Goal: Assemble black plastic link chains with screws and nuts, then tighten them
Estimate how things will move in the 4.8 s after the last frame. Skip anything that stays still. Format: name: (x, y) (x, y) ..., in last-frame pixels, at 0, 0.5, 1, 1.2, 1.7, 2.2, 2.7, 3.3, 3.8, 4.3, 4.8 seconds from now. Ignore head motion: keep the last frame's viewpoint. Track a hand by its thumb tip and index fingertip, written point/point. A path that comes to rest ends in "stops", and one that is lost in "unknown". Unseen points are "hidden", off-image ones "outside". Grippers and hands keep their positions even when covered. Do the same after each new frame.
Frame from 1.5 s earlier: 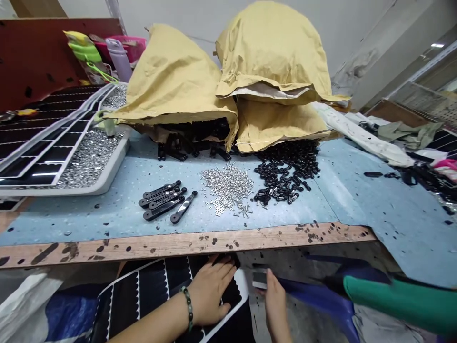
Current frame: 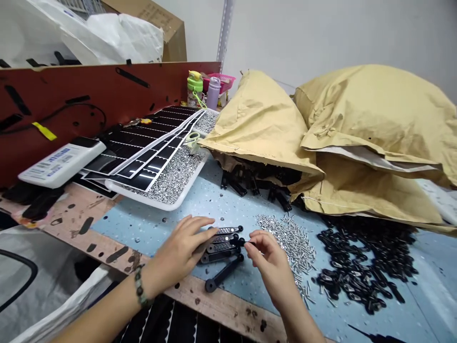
black sticker strip: (202, 245) (200, 285) (207, 269) (205, 250) (192, 272) (198, 271) (192, 248) (202, 260) (195, 253) (178, 210) (180, 204)
assembled black plastic link: (227, 231) (227, 231) (227, 231) (227, 231) (227, 231) (227, 231) (227, 231) (221, 233) (218, 229) stops
left hand: (207, 244)/(222, 234) (183, 278)/(218, 253) (197, 265)/(221, 247) (201, 254)/(217, 237) (194, 263)/(209, 244) (193, 263)/(212, 241) (192, 250)/(212, 222) (205, 253)/(219, 232) (193, 265)/(213, 245) (153, 233)/(156, 201) (182, 250)/(187, 214)
right hand: (246, 244)/(247, 248) (229, 241)/(231, 248) (225, 243)/(236, 242) (218, 252)/(213, 246) (221, 234)/(222, 249) (220, 236)/(223, 248) (213, 242)/(210, 247) (226, 223)/(228, 232) (214, 235)/(215, 217) (185, 203)/(184, 205) (232, 228)/(233, 201)

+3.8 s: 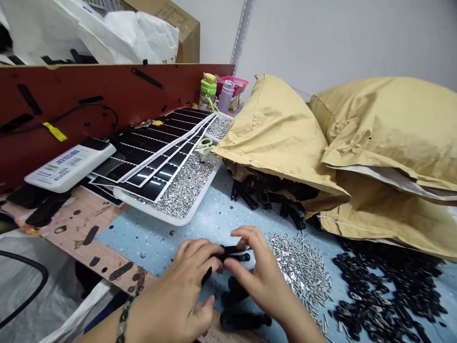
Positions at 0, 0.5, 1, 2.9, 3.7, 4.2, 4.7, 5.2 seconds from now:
black sticker strip: (206, 277) (189, 225) (191, 218) (187, 217) stops
black plastic link arm: hidden hidden hidden hidden (256, 252) (267, 261) (299, 249) (256, 293)
small black plastic connector: hidden hidden hidden hidden hidden (349, 247) (349, 258) (296, 297)
left hand: (204, 293)/(226, 270) (162, 254)/(167, 218) (192, 272)/(201, 235) (209, 306)/(226, 280) (250, 231)/(263, 217) (263, 241)/(271, 236) (292, 246)/(289, 229) (252, 300)/(260, 293)
right hand: (228, 258)/(230, 237) (199, 221)/(196, 222) (248, 252)/(250, 221) (264, 245)/(253, 228) (268, 229)/(268, 214) (342, 244)/(342, 243) (340, 266)/(329, 252) (287, 292)/(274, 276)

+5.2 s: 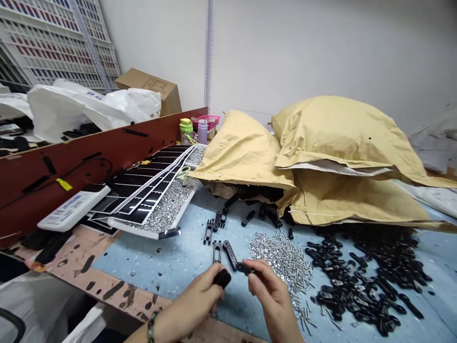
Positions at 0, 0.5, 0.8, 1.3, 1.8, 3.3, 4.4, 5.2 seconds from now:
black plastic link arm: (222, 278) (224, 308) (228, 262) (237, 281) (236, 279) (222, 281) stops
black plastic link arm: (230, 254) (230, 254) (230, 254) (230, 254) (230, 254) (242, 244) (243, 260) (225, 272)
small black plastic connector: (245, 270) (240, 304) (238, 258) (242, 288) (240, 287) (236, 301) stops
small black plastic connector: hidden hidden hidden hidden hidden (251, 243) (249, 266) (238, 288)
left hand: (224, 290)/(232, 284) (233, 309)/(231, 317) (234, 263)/(231, 270) (235, 283)/(246, 279) (233, 280)/(243, 279) (248, 244)/(242, 250) (242, 259)/(247, 259) (229, 242)/(236, 240)
right hand: (247, 273)/(240, 265) (246, 298)/(238, 294) (245, 275)/(247, 279) (251, 297)/(242, 289) (246, 301)/(238, 294) (256, 243)/(252, 240) (256, 269)/(247, 264) (245, 216)/(247, 210)

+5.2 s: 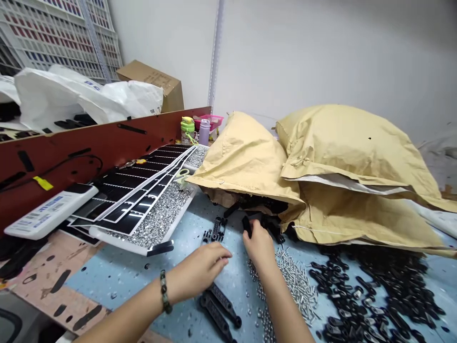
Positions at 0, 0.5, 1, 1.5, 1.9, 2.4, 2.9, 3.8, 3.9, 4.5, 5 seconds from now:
black plastic link arm: (247, 227) (233, 242) (234, 235) (242, 245) (233, 249) (250, 281) (247, 278) (242, 277) (243, 275) (232, 295) (227, 287)
black plastic link arm: hidden hidden hidden hidden hidden hidden hidden hidden hidden (276, 229) (244, 234)
small black plastic connector: hidden hidden (296, 248) (251, 248) (243, 249) (254, 290) (251, 286) (250, 288) (252, 286) (238, 307) (237, 309)
left hand: (230, 264)/(237, 261) (243, 244)/(240, 245) (238, 241)/(240, 240) (250, 253)/(248, 251) (240, 252)/(238, 254) (246, 279)/(259, 280) (245, 272)/(253, 277) (241, 270)/(247, 274) (242, 268)/(248, 272) (228, 288)/(236, 294) (257, 231)/(252, 235)
right hand: (247, 231)/(249, 224) (314, 245)/(312, 246) (302, 241)/(303, 243) (254, 247)/(249, 243) (252, 291)/(254, 296) (260, 297)/(252, 289) (258, 291)/(251, 286) (254, 290)/(246, 284) (254, 288)/(248, 281) (279, 238)/(277, 229) (277, 232)/(269, 230)

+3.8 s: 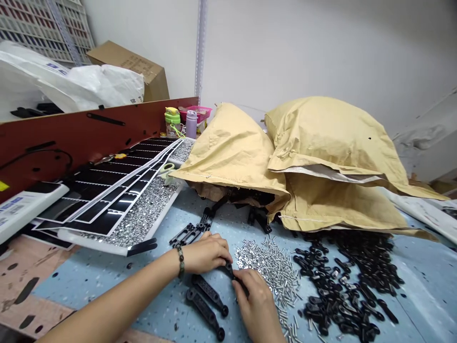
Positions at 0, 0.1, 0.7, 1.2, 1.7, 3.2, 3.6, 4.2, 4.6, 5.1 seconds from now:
black plastic link arm: (227, 269) (228, 267) (216, 288) (211, 283) stops
black plastic link arm: hidden hidden (262, 220) (230, 226) (223, 226) (217, 245) (216, 256) (215, 254) (212, 261) (211, 274)
small black plastic connector: (236, 278) (237, 276) (223, 298) stops
small black plastic connector: hidden hidden hidden hidden hidden (226, 246) (222, 259) (223, 257) (220, 264) (222, 280)
left hand: (227, 262)/(233, 266) (228, 260)/(235, 263) (213, 281)/(222, 286) (242, 223)/(238, 227) (231, 236)/(228, 236) (221, 251)/(220, 252) (213, 250)/(222, 252) (210, 250)/(217, 252) (209, 255)/(214, 260) (210, 232)/(213, 230)
right hand: (239, 280)/(232, 275) (240, 278)/(234, 272) (265, 229)/(264, 220) (263, 223)/(256, 221) (252, 225)/(249, 221) (230, 248)/(223, 240) (225, 259)/(220, 261) (225, 258)/(217, 250) (224, 263)/(218, 259) (216, 237)/(213, 227)

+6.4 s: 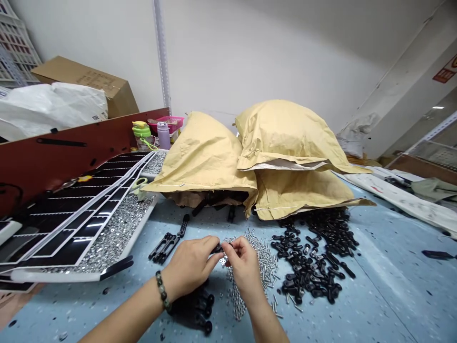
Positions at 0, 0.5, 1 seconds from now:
black plastic link arm: (216, 250) (199, 240) (209, 267)
small black plastic connector: (225, 248) (211, 236) (216, 272)
left hand: (222, 252)/(218, 253) (203, 239)/(204, 241) (209, 262)/(218, 266)
right hand: (223, 241)/(229, 252) (215, 265)/(216, 271) (223, 274)/(215, 273)

